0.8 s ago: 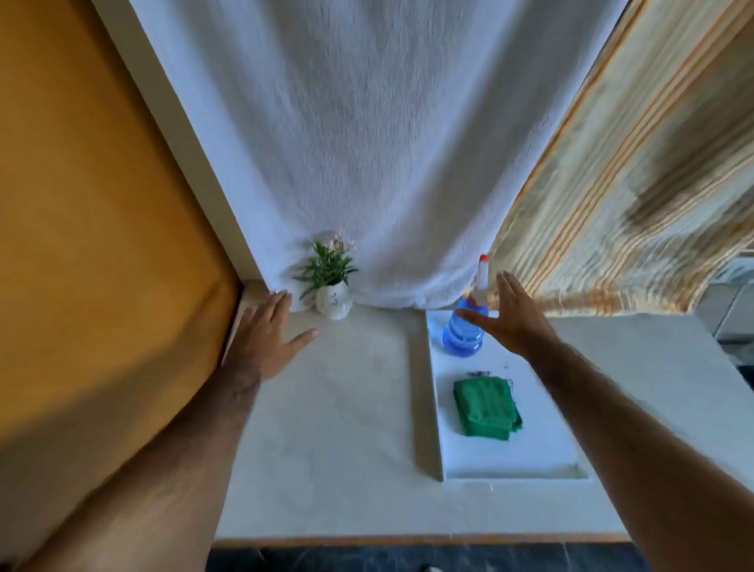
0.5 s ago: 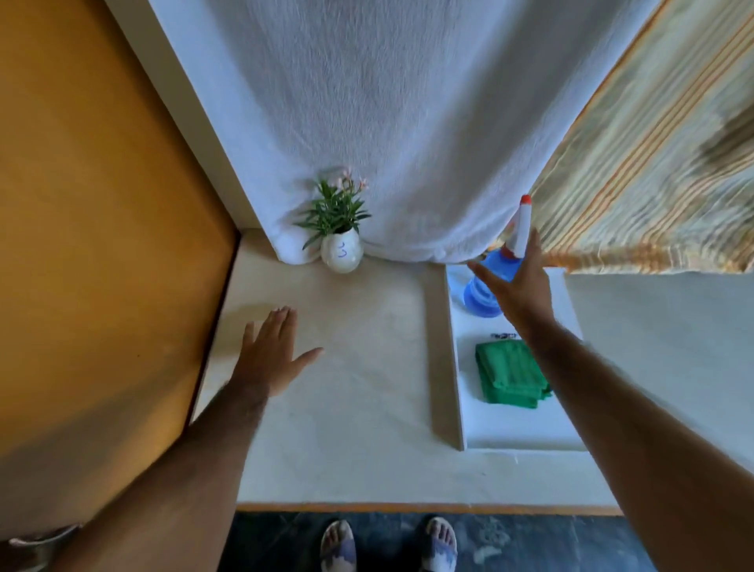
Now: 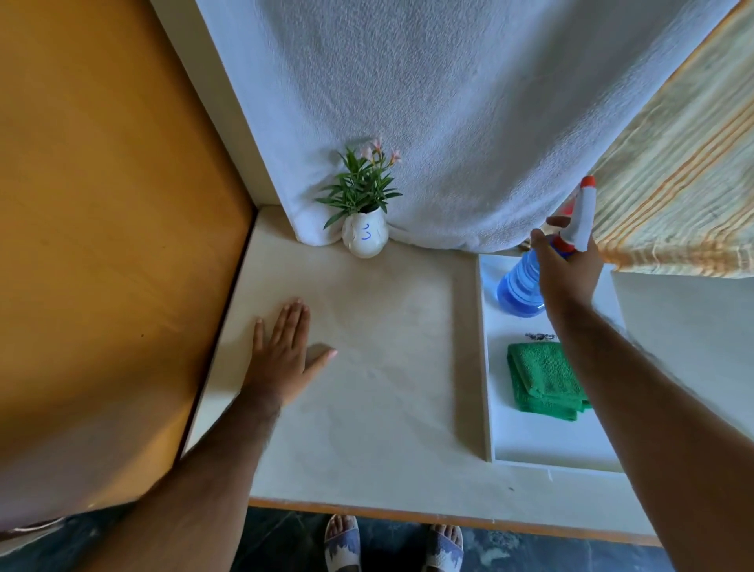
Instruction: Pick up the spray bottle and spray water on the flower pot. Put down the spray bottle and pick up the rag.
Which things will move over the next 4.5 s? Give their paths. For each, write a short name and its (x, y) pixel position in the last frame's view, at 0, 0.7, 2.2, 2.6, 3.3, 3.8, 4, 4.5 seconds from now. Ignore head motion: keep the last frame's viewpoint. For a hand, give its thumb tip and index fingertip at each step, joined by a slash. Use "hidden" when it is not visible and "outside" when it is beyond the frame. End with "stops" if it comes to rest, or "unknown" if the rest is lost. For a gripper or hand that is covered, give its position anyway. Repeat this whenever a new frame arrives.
blue spray bottle: (533, 278) (422, 323) (422, 328) (499, 266) (541, 278) (553, 271) stops
green rag: (545, 379) (545, 379) (545, 379) (545, 379) (545, 379) (545, 379) (545, 379) (538, 363)
right hand: (538, 233)/(548, 226) (391, 276)/(389, 260) (396, 262)/(403, 267) (516, 211)/(520, 206) (550, 216)/(575, 214) (512, 390)/(553, 324) (521, 421)/(543, 351) (564, 396)/(545, 353)

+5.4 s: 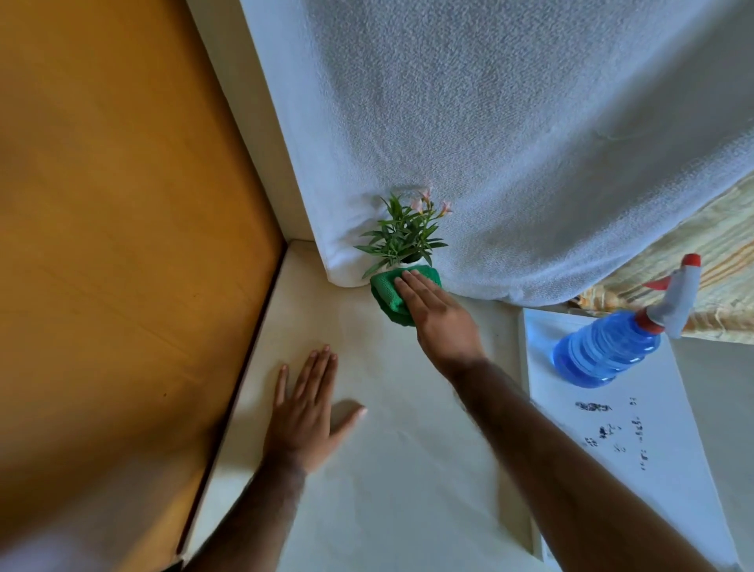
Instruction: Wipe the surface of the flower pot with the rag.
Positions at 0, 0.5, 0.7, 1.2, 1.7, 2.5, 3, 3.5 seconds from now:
green rag: (401, 294) (394, 290) (397, 296) (394, 299) (395, 293) (406, 307) (407, 311) (505, 382)
right hand: (426, 315)/(408, 282) (418, 303)/(400, 280) (422, 315)/(405, 287) (417, 313)/(400, 294) (419, 305)/(403, 285) (434, 333)/(413, 298) (431, 333)/(411, 298) (530, 401)/(507, 353)

